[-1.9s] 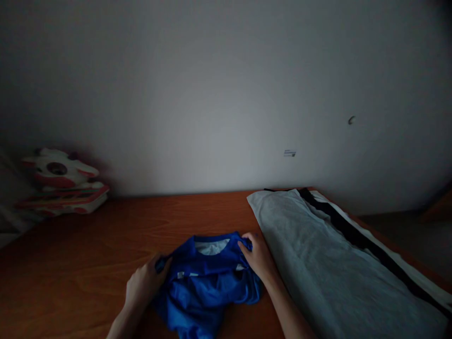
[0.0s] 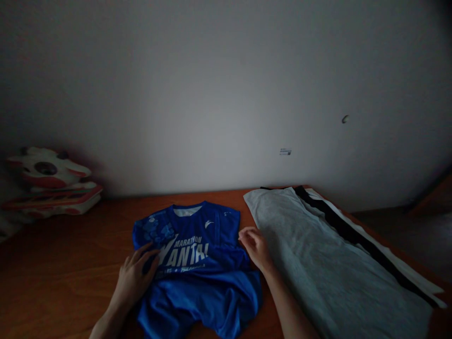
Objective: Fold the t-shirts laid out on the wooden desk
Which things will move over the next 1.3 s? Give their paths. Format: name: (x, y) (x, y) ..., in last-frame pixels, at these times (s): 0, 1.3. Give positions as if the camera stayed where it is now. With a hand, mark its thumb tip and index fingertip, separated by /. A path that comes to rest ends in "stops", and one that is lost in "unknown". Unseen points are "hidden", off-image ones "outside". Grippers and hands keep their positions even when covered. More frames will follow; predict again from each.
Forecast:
left hand: (157, 258)/(159, 252) (105, 254)/(88, 251)
right hand: (239, 235)/(237, 239) (260, 228)/(265, 220)

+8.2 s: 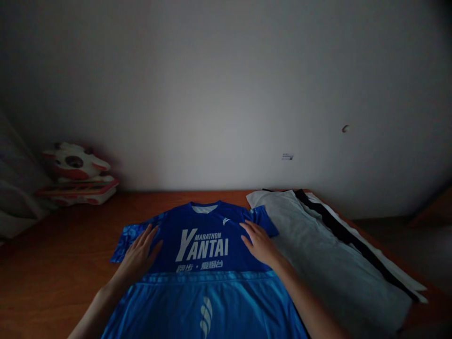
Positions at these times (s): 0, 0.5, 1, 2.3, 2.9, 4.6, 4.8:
left hand: (158, 243)/(156, 228) (133, 237)/(133, 231) unknown
right hand: (246, 234)/(242, 223) (260, 224)/(262, 216) (244, 230)/(244, 222) (180, 232)/(183, 233) (194, 226)/(192, 223) (266, 227)/(268, 226) (263, 224)/(264, 224)

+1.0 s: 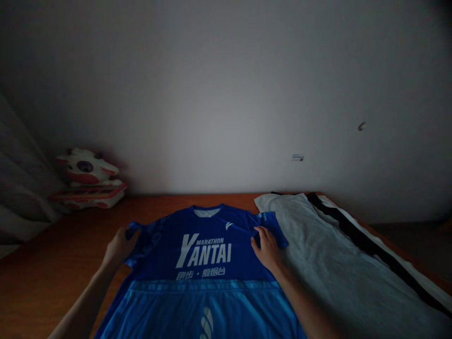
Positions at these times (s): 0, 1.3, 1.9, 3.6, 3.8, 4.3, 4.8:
right hand: (253, 237)/(253, 228) (186, 238)/(189, 239) (200, 231)/(199, 228) (277, 233)/(278, 232) (273, 230)/(274, 230) (246, 258)/(245, 244) (260, 266)/(252, 239)

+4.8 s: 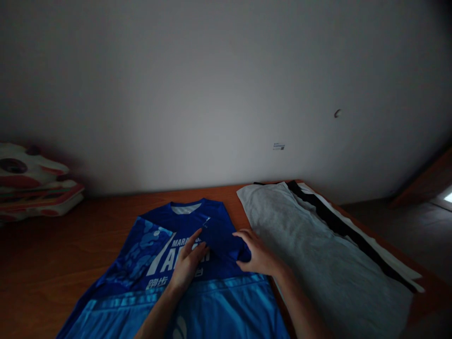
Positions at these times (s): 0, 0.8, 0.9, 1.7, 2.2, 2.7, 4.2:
blue marathon t-shirt: (187, 290) (194, 297) (194, 297) (191, 296) (186, 296) (182, 293) (189, 284)
left hand: (203, 241)/(201, 228) (210, 256)/(214, 243) (211, 257)/(214, 245) (213, 258)/(211, 240) (207, 251)/(206, 236) (151, 265)/(153, 245) (101, 307)/(95, 302)
right hand: (240, 263)/(232, 235) (234, 264)/(229, 256) (229, 271)/(227, 259) (232, 245)/(228, 232) (226, 251)/(224, 241) (219, 256)/(214, 242) (251, 260)/(256, 251)

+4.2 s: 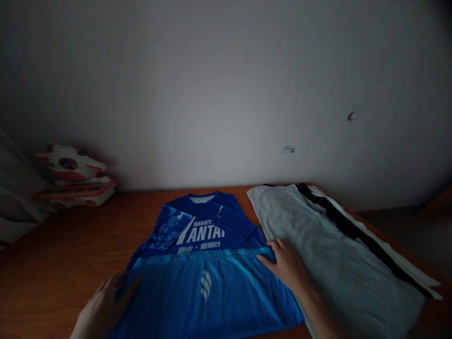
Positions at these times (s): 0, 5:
blue marathon t-shirt: (205, 268) (195, 260)
right hand: (261, 253)/(265, 246) (277, 268)/(277, 271)

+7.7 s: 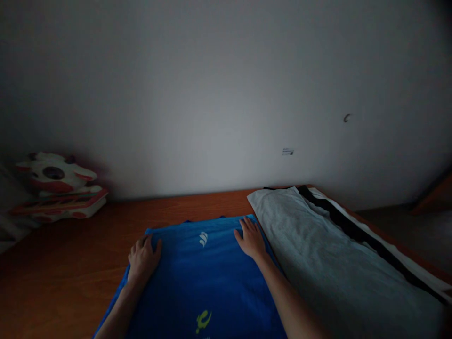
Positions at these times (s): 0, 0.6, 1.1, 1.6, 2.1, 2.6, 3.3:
blue marathon t-shirt: (202, 277) (209, 281) (246, 270) (339, 259) (357, 272) stops
left hand: (158, 239)/(151, 236) (159, 250)/(160, 248) (202, 210)/(201, 209) (300, 198)/(297, 188) (184, 269)/(185, 258) (161, 274)/(162, 260) (157, 275)/(160, 262)
right hand: (236, 231)/(240, 220) (247, 247)/(244, 241) (303, 274)/(295, 267) (373, 264)/(380, 255) (259, 259)/(259, 241) (239, 266)/(243, 245) (239, 267)/(243, 246)

